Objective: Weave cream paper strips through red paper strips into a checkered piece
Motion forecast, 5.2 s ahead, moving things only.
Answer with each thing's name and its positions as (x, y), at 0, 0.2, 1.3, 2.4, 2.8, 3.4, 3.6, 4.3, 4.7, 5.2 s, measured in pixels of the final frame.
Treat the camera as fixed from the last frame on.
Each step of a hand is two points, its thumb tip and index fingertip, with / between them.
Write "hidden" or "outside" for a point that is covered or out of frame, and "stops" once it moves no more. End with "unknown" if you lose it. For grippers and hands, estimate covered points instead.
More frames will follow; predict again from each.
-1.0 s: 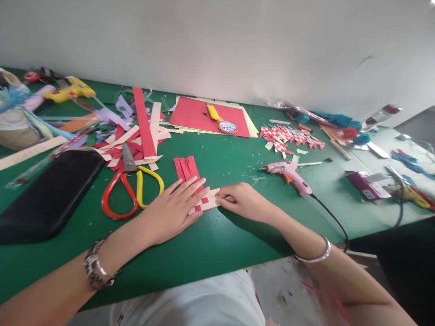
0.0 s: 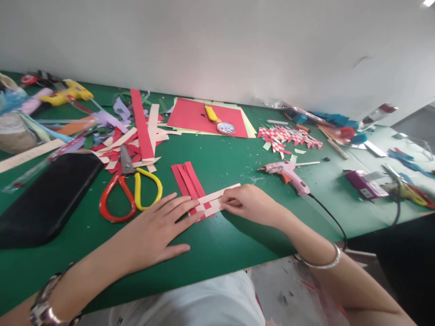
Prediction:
left hand: (192, 244)/(203, 215) (189, 258)/(204, 220) (176, 223)/(195, 218) (176, 220)/(185, 215) (178, 216)/(186, 209) (179, 218)/(189, 211) (178, 222)/(191, 214) (186, 247)/(201, 213) (184, 255)/(202, 212) (183, 257)/(202, 211)
right hand: (225, 204)/(229, 209) (220, 213)/(218, 202) (208, 212)/(205, 199) (206, 214)/(200, 201) (207, 213)/(202, 202) (207, 213)/(202, 200) (211, 206)/(209, 196) (220, 199)/(223, 200) (220, 196)/(218, 199) (223, 194)/(219, 200)

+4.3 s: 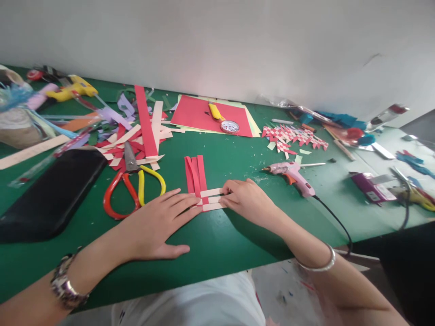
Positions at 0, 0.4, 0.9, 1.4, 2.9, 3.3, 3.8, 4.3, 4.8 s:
left hand: (188, 245)/(204, 211) (186, 253)/(206, 210) (186, 255)/(205, 209) (187, 249)/(205, 206) (199, 249)/(208, 203) (198, 249)/(206, 205) unknown
right hand: (223, 198)/(227, 200) (223, 195)/(221, 198) (226, 193)/(222, 199) (208, 217)/(208, 195) (220, 195)/(216, 192) (223, 189)/(217, 190) (217, 190)/(223, 198) stops

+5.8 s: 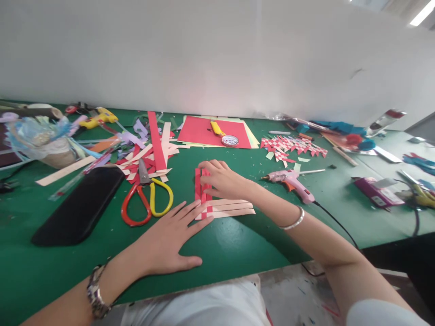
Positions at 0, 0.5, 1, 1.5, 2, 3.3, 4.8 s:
left hand: (199, 261)/(212, 218) (198, 261)/(212, 219) (197, 259)/(213, 219) (195, 258)/(212, 215) (196, 260)/(210, 212) (199, 215)/(198, 194) (200, 218)/(203, 219)
right hand: (205, 188)/(203, 187) (205, 178)/(206, 181) (195, 176)/(199, 176) (200, 178)/(206, 178) (199, 178)/(203, 179) (209, 225)/(201, 196) (220, 214)/(220, 208)

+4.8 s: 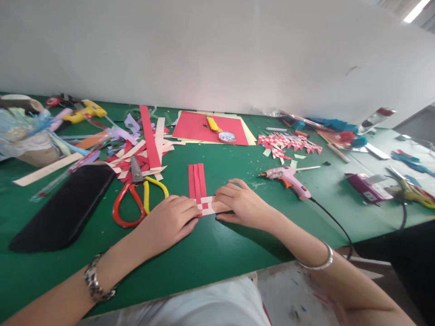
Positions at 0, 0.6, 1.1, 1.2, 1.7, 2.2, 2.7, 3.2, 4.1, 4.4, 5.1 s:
pink hot glue gun: (287, 177) (287, 177) (287, 177) (287, 177) (287, 177) (286, 176) (299, 165) (238, 193) (239, 193) (245, 191) (265, 191)
left hand: (197, 217)/(200, 218) (197, 216)/(200, 218) (199, 219)/(199, 218) (199, 219)/(199, 218) (212, 211)/(198, 215) (196, 203)/(194, 213) (194, 204)/(194, 213) (190, 202)/(192, 216) (190, 204)/(191, 215) (191, 204)/(191, 213) (192, 204)/(195, 213)
right hand: (218, 213)/(218, 206) (228, 210)/(225, 208) (229, 206)/(225, 210) (231, 204)/(229, 210) (216, 193)/(212, 202) (288, 181)/(293, 184) (302, 182)/(303, 176) (241, 208)/(249, 193) (249, 202)/(251, 195) (255, 202)/(258, 194) (276, 205)/(277, 195)

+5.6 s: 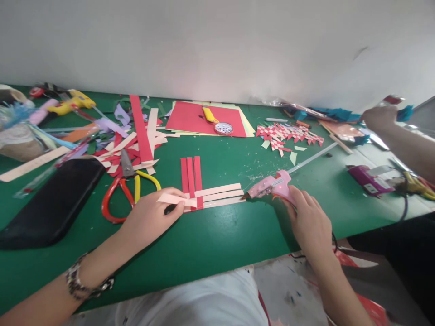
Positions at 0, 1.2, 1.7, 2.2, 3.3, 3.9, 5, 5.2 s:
pink hot glue gun: (274, 186) (275, 170) stops
left hand: (184, 200)/(188, 206) (191, 210)/(189, 208) (190, 217)/(193, 211) (191, 225)/(195, 213) stops
right hand: (284, 199)/(286, 190) (210, 188)/(210, 170) (229, 187)/(223, 185) (238, 196)/(232, 195) (242, 198)/(237, 200) (242, 197)/(239, 203) (223, 220)/(210, 207) (235, 216)/(224, 205)

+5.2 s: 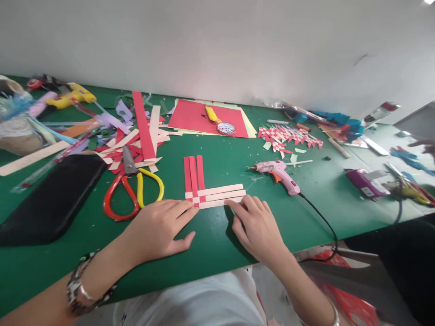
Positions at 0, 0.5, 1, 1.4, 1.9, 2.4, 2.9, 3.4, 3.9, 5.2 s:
pink hot glue gun: (277, 171) (277, 171) (277, 171) (277, 171) (277, 171) (277, 171) (277, 171) (275, 170) (274, 162) (233, 175)
left hand: (192, 225)/(198, 212) (192, 225)/(198, 211) (191, 224)/(197, 211) (190, 221)/(195, 212) (210, 190)/(212, 185) (212, 189)/(213, 189) (216, 190)/(208, 192) (186, 180)/(190, 183) (178, 179)/(181, 186) (171, 175)/(173, 187)
right hand: (237, 215)/(226, 205) (209, 226)/(204, 207) (231, 216)/(227, 203) (269, 193)/(268, 197) (246, 188)/(237, 183) (236, 188)/(230, 184) (226, 176)/(218, 167) (280, 183)/(287, 183) (274, 183)/(280, 171) (241, 188)/(245, 182)

